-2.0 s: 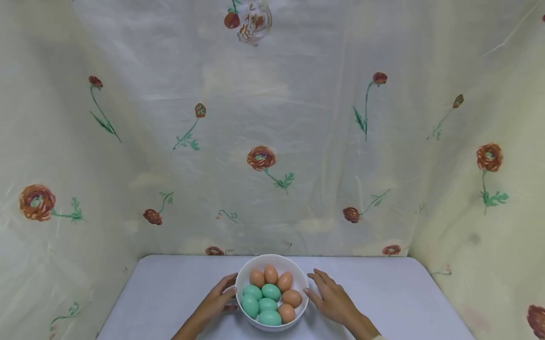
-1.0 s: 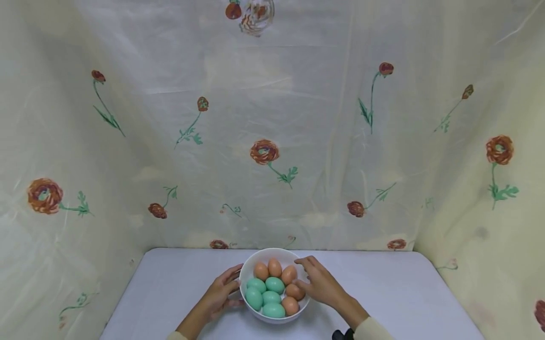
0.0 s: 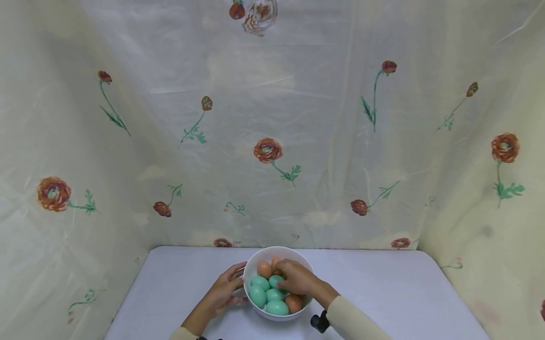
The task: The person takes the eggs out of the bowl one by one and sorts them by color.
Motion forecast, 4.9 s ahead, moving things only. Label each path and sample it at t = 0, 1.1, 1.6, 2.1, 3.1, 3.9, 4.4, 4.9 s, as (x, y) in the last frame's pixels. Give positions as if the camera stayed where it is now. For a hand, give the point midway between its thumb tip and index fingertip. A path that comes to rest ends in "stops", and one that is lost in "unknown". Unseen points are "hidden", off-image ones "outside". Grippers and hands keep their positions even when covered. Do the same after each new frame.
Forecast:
mint green egg: (277, 281) (275, 282) (276, 280) (285, 274) (339, 272) (351, 291) (346, 288) (346, 288)
right hand: (285, 272) (283, 276) (281, 275) (290, 266) (341, 263) (352, 279) (348, 277) (350, 274)

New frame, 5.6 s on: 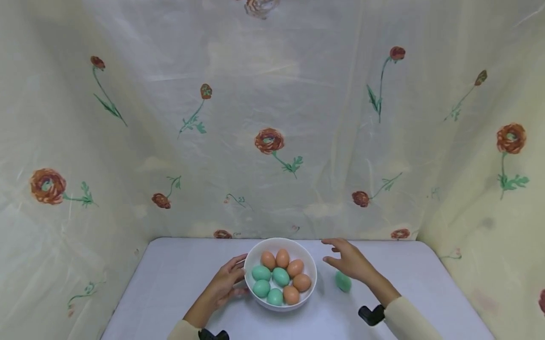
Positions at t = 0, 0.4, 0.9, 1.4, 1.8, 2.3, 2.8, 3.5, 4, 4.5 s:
mint green egg: (280, 277) (280, 277) (280, 277) (280, 277) (278, 277) (277, 277) (277, 277) (289, 264) (319, 259) (349, 264)
right hand: (330, 245) (310, 245) (293, 250) (285, 263) (284, 269) (280, 274) (280, 275) (292, 263) (319, 254) (347, 259)

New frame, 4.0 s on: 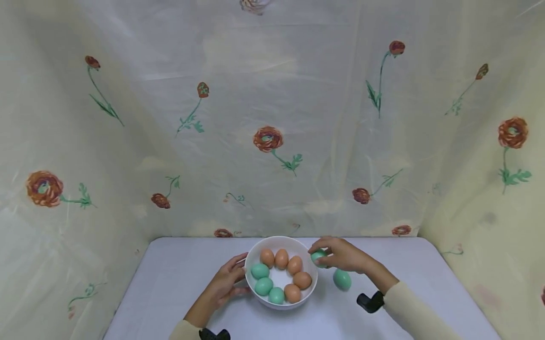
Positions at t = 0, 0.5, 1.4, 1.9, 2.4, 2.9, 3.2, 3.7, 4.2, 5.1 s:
mint green egg: (319, 258) (349, 263) (356, 279) stops
right hand: (319, 252) (347, 257) (353, 269) (353, 271) (353, 267) (336, 255) (321, 253) (302, 250) (286, 251) (271, 257)

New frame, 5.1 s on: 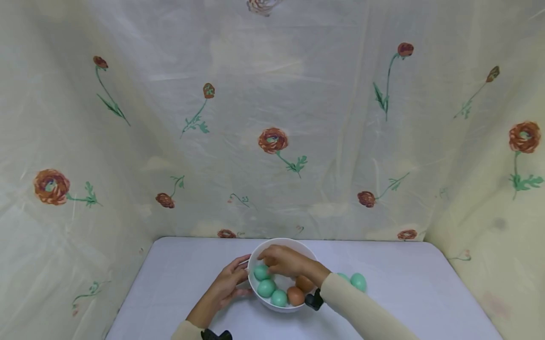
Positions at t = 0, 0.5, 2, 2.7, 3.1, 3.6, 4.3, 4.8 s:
mint green egg: (262, 272) (262, 272) (264, 275) (265, 270) (277, 263) (318, 255) (372, 273) (378, 288)
right hand: (274, 259) (269, 263) (271, 270) (271, 266) (281, 257) (319, 248) (370, 262) (373, 272)

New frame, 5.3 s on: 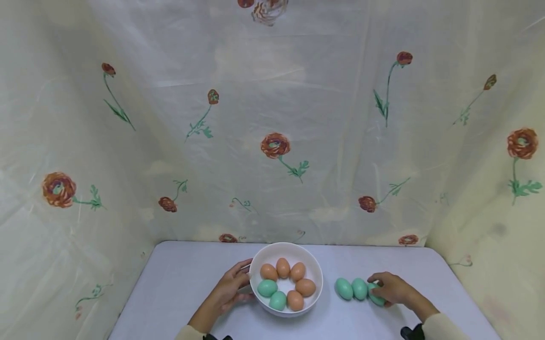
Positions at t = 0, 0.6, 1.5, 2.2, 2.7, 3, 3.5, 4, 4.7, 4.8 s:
mint green egg: (267, 288) (267, 288) (267, 288) (267, 288) (267, 288) (267, 287) (266, 284) (268, 282) (296, 271) (302, 269)
right hand: (372, 278) (377, 269) (298, 261) (275, 275) (271, 277) (270, 277) (271, 279) (273, 276) (299, 264) (302, 261)

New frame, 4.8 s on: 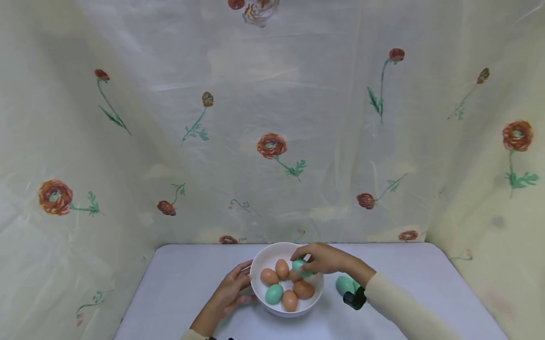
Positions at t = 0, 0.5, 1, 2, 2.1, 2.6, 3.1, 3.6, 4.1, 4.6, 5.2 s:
mint green egg: (301, 268) (346, 261) (390, 281) (394, 294) stops
mint green egg: (273, 294) (273, 294) (273, 294) (273, 294) (273, 294) (273, 294) (273, 294) (273, 294) (269, 295) (270, 292) (287, 273)
right hand: (302, 260) (344, 253) (386, 268) (388, 274) (388, 271) (350, 254) (288, 271) (277, 281) (275, 288) (275, 288) (290, 270)

